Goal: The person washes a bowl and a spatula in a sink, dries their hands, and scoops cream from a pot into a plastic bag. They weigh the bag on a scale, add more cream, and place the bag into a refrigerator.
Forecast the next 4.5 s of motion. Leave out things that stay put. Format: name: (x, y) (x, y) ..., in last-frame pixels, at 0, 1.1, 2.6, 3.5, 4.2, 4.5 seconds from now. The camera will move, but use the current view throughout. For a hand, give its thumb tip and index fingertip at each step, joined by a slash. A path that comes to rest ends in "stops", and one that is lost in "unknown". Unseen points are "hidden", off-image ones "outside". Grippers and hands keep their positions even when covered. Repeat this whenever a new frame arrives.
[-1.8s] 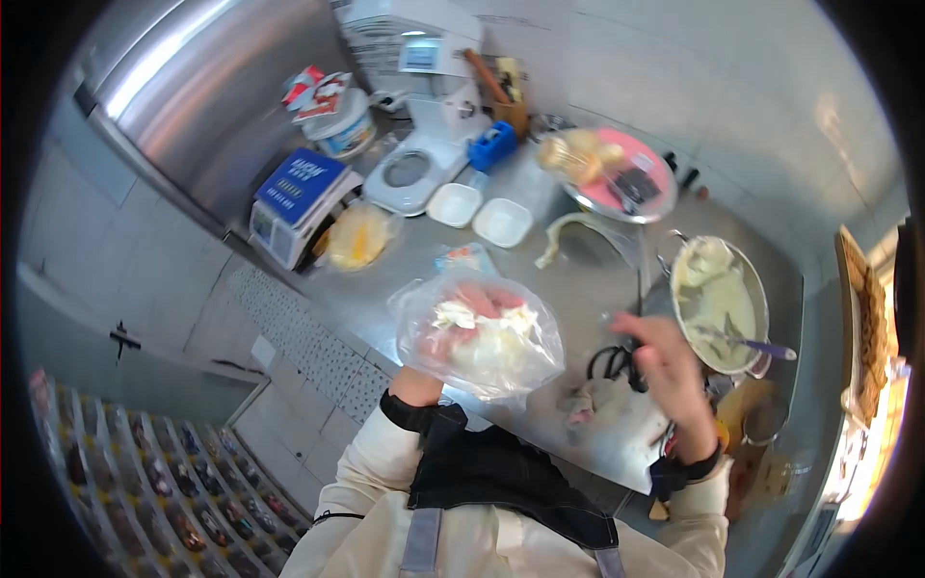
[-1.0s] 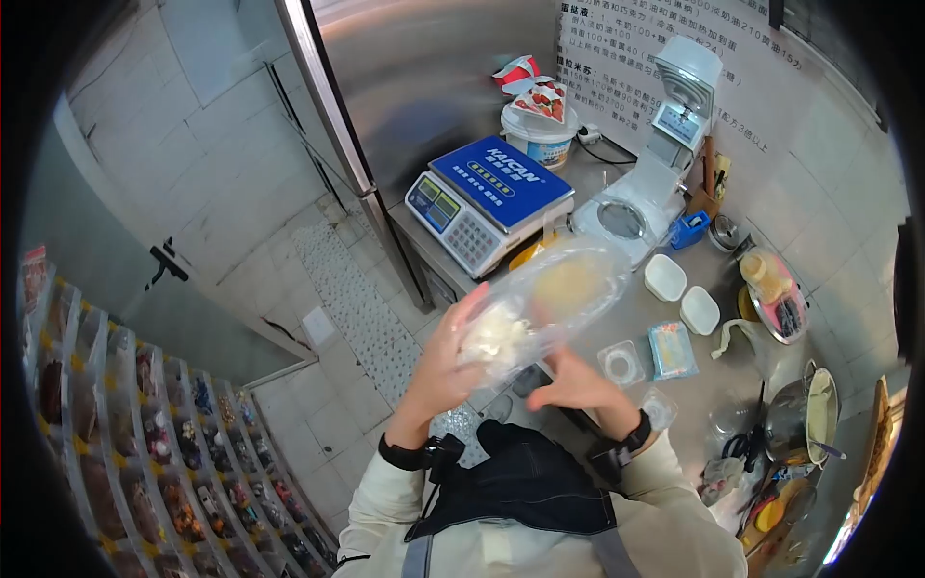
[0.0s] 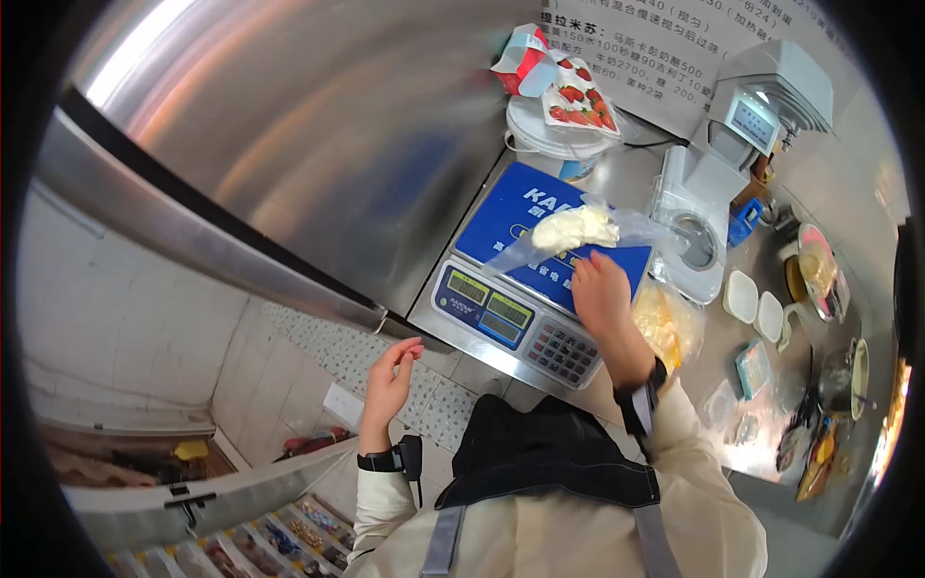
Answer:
clear plastic piping bag of cream: (575, 231) (580, 226) (691, 538) (782, 546) (788, 534) (778, 539)
left hand: (407, 354)/(413, 341) (511, 267)/(508, 226) (724, 524)/(723, 520) (803, 522)/(806, 521) (803, 512)/(805, 508) (795, 517)/(799, 514)
right hand: (603, 254)/(592, 244) (673, 374)/(668, 372) (672, 547)/(704, 530) (775, 577)/(782, 536) (780, 546)/(778, 541) (751, 559)/(748, 549)

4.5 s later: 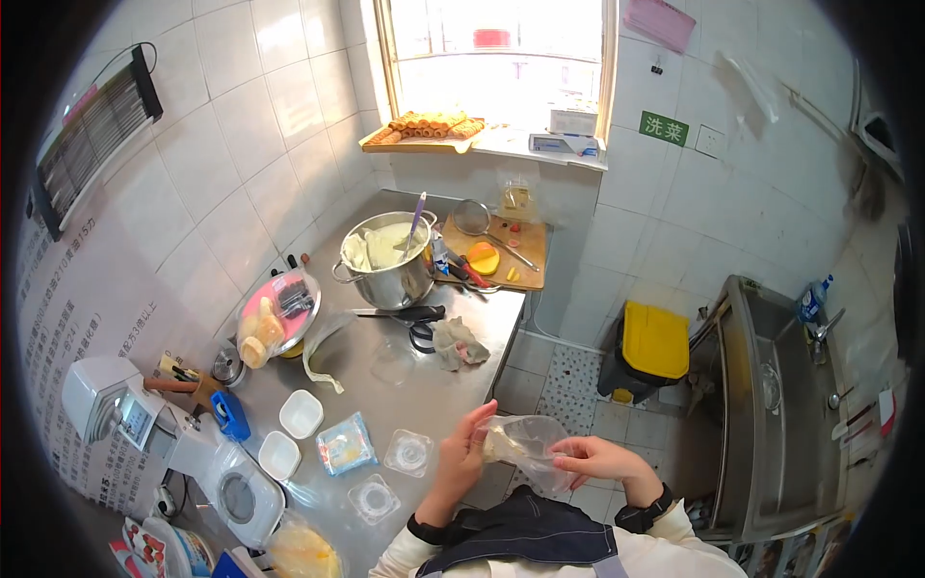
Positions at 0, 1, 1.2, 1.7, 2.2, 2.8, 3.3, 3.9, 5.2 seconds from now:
clear plastic piping bag of cream: (520, 445) (534, 411) (536, 413) (528, 420) (519, 416) (527, 427) (529, 419) (522, 439) (350, 503)
left hand: (485, 426)/(489, 405) (468, 425)/(484, 405) (484, 421)/(497, 412) (487, 426)/(498, 419) (483, 426)/(489, 419) (466, 422)/(479, 419) (463, 453)/(471, 426) (532, 470)/(526, 416) (330, 521)/(313, 478)
right hand: (555, 464)/(550, 452) (574, 401)/(562, 400) (574, 408)/(562, 406) (557, 433)/(548, 421) (554, 420)/(540, 414) (575, 400)/(561, 403) (576, 381)/(573, 386) (560, 395)/(550, 387) (570, 422)/(566, 422)

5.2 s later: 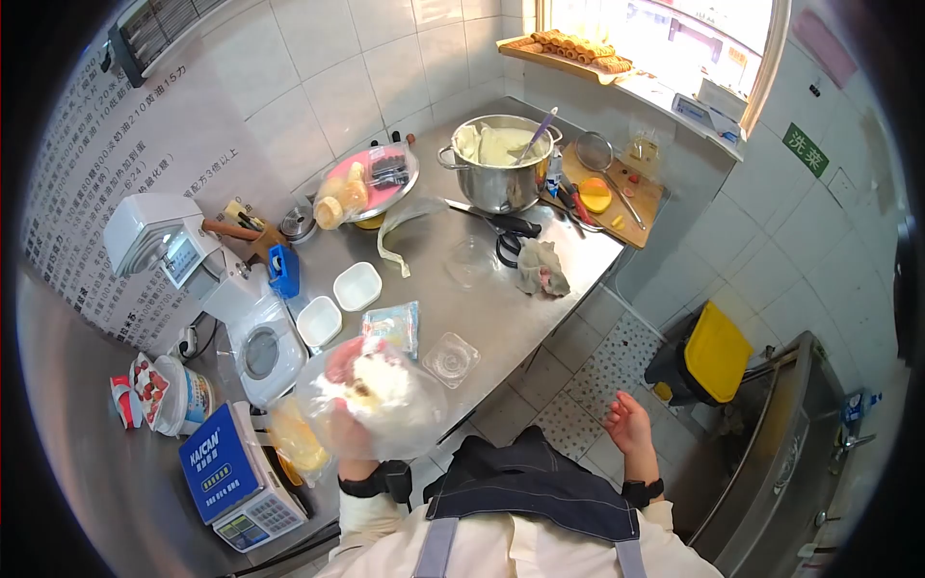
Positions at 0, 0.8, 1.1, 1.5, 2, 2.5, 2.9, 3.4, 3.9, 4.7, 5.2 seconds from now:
clear plastic piping bag of cream: (373, 394) (352, 416) (358, 413) (360, 411) (360, 415) (362, 417) (362, 416) (361, 416) (366, 412) stops
left hand: (344, 408)/(344, 355) (315, 423)/(323, 381) (335, 418)/(331, 394) (323, 423)/(336, 384) (331, 419)/(338, 388) (334, 421)/(346, 412) (337, 422)/(339, 406) (344, 425)/(349, 414) (354, 409)/(341, 377) (337, 406)/(336, 371) (336, 405)/(341, 370)
right hand: (619, 395)/(615, 392) (604, 381)/(603, 377) stops

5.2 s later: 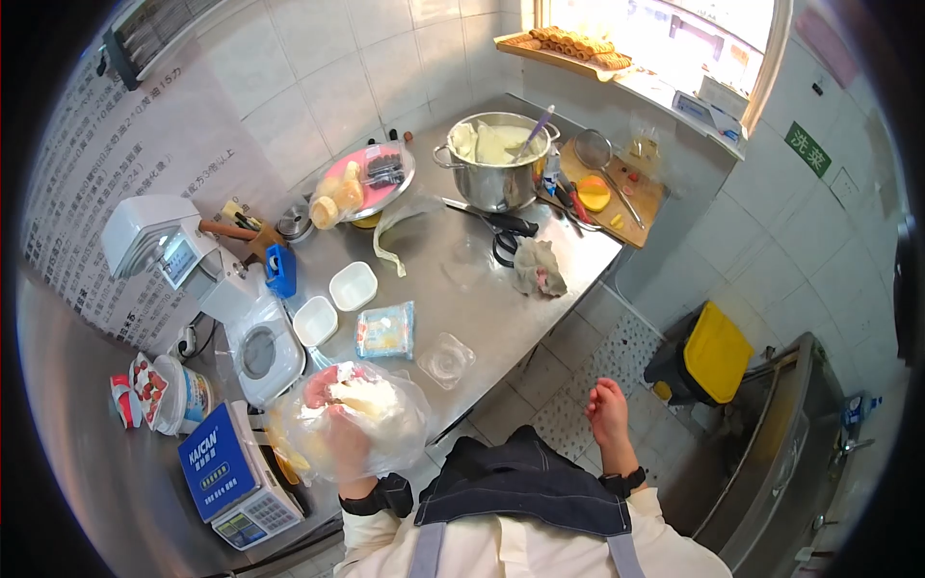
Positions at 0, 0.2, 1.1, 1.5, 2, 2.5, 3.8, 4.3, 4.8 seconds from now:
clear plastic piping bag of cream: (357, 409) (358, 413) (342, 367) (358, 371) (351, 351) (355, 355) (361, 345) (350, 357) (342, 372)
left hand: (327, 408)/(333, 373) (324, 402)/(328, 372) (324, 357)/(308, 342) (339, 354)/(321, 342) (335, 339)/(320, 325) (336, 345)/(323, 329) (329, 344)/(326, 319) (309, 360)/(309, 327) (290, 379)/(297, 343)
right hand: (600, 386)/(601, 380) (578, 370)/(584, 347) (532, 331)/(518, 315) (542, 325)/(524, 310) (544, 356)/(518, 348) (559, 343)/(537, 333) (545, 347)/(521, 334) (550, 348)/(538, 344) (585, 355)/(574, 347)

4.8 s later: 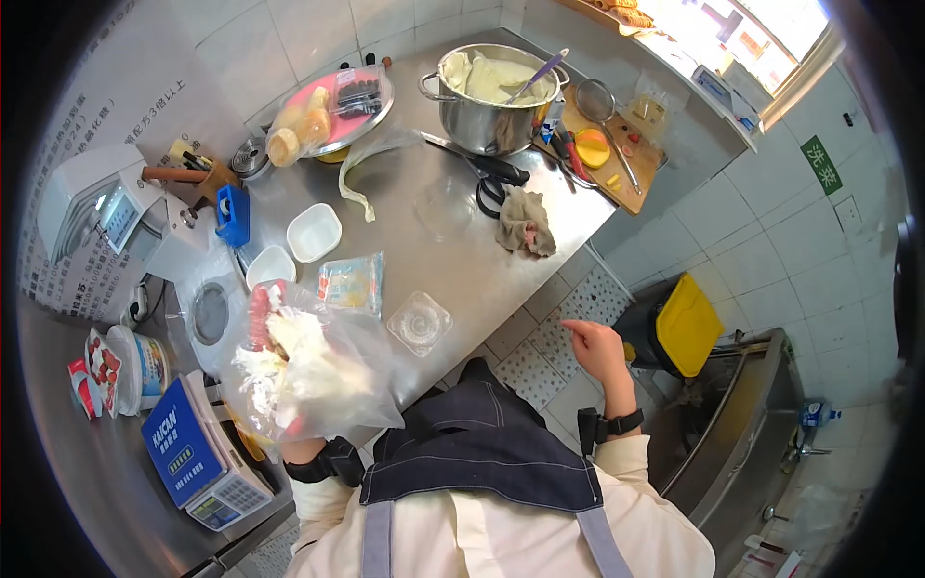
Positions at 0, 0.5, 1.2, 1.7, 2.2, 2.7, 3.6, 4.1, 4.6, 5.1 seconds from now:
clear plastic piping bag of cream: (306, 368) (297, 378) hidden hidden hidden hidden (472, 192) (483, 188) (409, 254) (305, 391)
purple-handled spatula: (535, 78) (535, 78) (535, 78) (523, 80) (519, 61) (520, 51) (609, 87) (596, 99) (542, 58) (285, 354)
right hand: (578, 333)/(566, 323) (611, 337)/(602, 326) (608, 73)/(599, 41) (533, 77)/(535, 75) (532, 62)/(545, 77) (551, 62)/(556, 79) (660, 90)/(652, 75) (628, 99)/(618, 105) (570, 49)/(567, 50) (323, 386)/(315, 391)

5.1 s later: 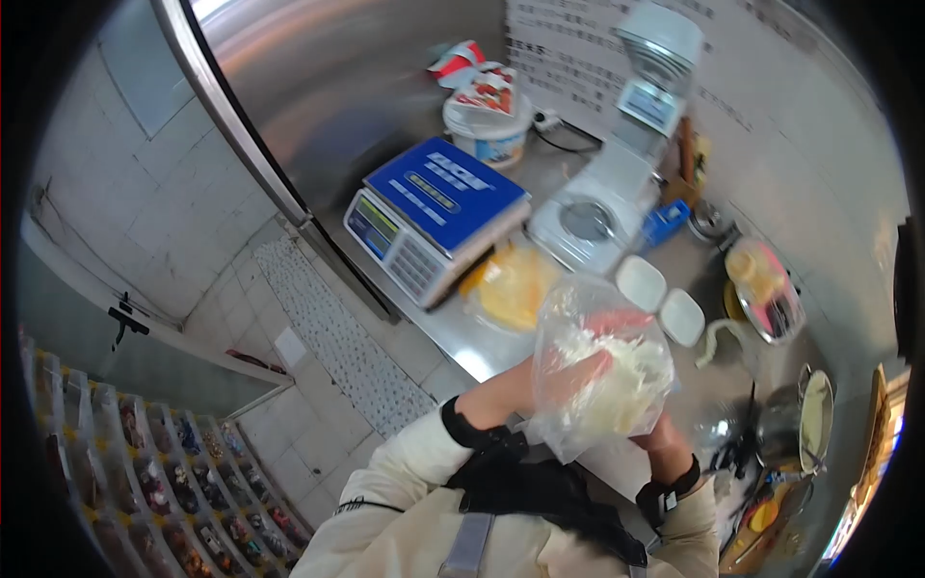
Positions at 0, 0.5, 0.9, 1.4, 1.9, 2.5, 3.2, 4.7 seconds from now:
clear plastic piping bag of cream: (604, 368) (431, 229) (444, 183) (436, 173) (436, 173) (436, 173) (436, 173) (643, 498)
left hand: (611, 365)/(634, 318) (402, 208)/(426, 182) (422, 173)/(438, 143) (289, 203)/(293, 189) (284, 216)/(286, 199) (306, 195)/(309, 177) (326, 173)/(330, 152) (664, 526)/(683, 520)
right hand: (628, 394)/(606, 378) (512, 245)/(499, 249) (569, 332)/(569, 321) (565, 317)/(566, 311) (555, 313)/(551, 312) (582, 351)/(574, 351) (584, 357)/(575, 356) (734, 496)/(718, 497)

